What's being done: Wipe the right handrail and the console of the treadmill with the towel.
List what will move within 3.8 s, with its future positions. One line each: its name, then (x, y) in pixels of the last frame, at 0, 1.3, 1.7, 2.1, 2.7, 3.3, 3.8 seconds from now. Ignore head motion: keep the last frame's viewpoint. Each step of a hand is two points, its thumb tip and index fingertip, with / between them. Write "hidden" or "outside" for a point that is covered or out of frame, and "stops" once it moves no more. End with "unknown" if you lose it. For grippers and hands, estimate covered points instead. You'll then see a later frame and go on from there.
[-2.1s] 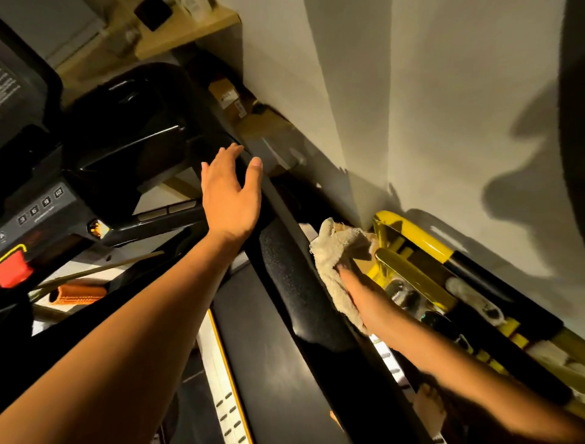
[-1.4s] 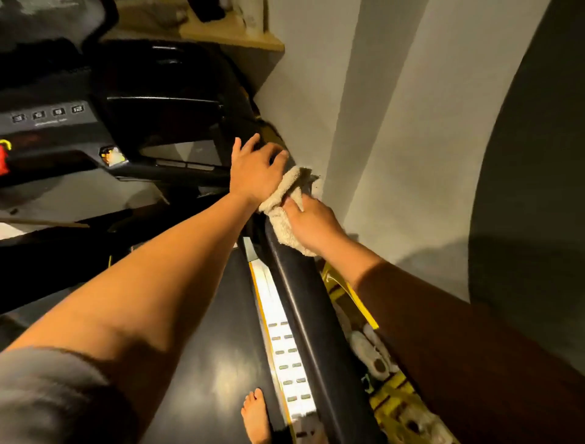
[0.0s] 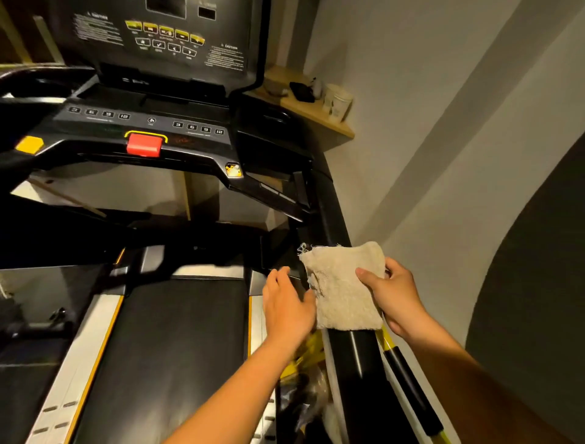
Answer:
off-white towel: (344, 286) (298, 228) (303, 249) (315, 234) (344, 307) (329, 237) (313, 193)
left hand: (313, 289)/(292, 267) (305, 229)/(302, 234) (307, 244)/(297, 239) (320, 239)/(302, 229) (360, 314)/(324, 284) (357, 243)/(325, 214) (341, 200)/(327, 176)
right hand: (358, 269)/(364, 256) (339, 232)/(348, 228) (338, 233)/(345, 227) (337, 232)/(343, 228) (336, 233)/(342, 231) (373, 233)/(366, 226) (328, 188)/(328, 196)

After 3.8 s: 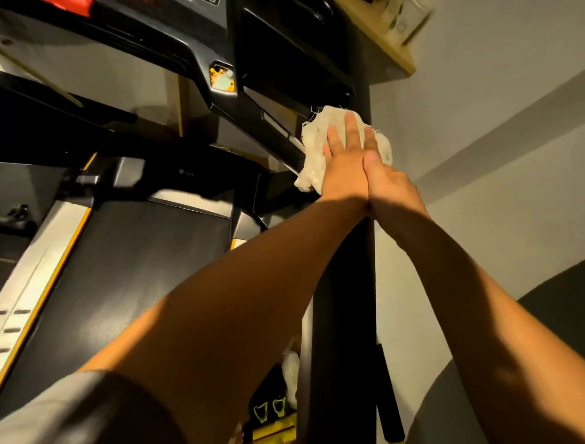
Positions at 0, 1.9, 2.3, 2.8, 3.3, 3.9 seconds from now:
off-white towel: (338, 146) (302, 372) (358, 412) (343, 272) outside outside
left hand: (376, 168)/(366, 125) (316, 401)/(315, 383) (390, 435)/(327, 347) (380, 300)/(312, 262) outside/(318, 443) outside
right hand: (368, 149)/(360, 158) (378, 384)/(370, 356) (378, 439)/(357, 423) (380, 428)/(373, 386) (379, 430)/(356, 411) outside

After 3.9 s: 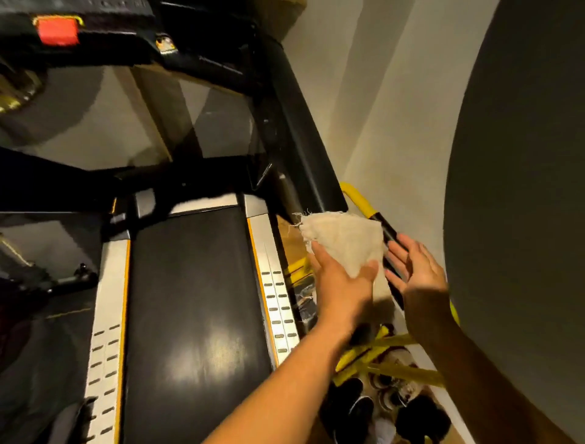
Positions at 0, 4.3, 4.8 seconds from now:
off-white towel: (346, 243) (288, 96) (323, 175)
left hand: (377, 260)/(325, 234) (336, 117)/(317, 122) unknown
right hand: (407, 246)/(395, 232) (333, 110)/(320, 125) unknown

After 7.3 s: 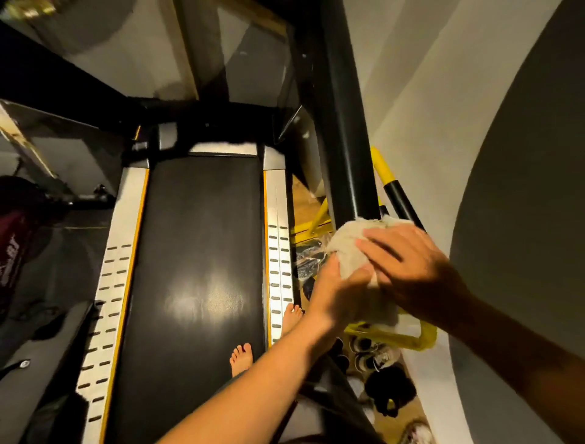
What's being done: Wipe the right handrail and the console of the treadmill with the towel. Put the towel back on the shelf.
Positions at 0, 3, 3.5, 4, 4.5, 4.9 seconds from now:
off-white towel: (359, 252) hidden (353, 159) (348, 213) (213, 54) outside

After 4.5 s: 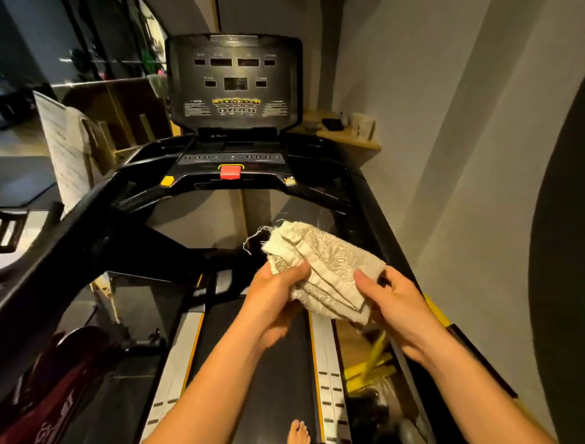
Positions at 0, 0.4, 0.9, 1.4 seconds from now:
off-white towel: (323, 270) (309, 164) (313, 20) outside
left hand: (306, 259)/(308, 253) (287, 141)/(303, 156) (302, 33)/(306, 20) outside
right hand: (353, 266)/(351, 258) (332, 146)/(333, 135) (332, 13)/(337, 10) outside

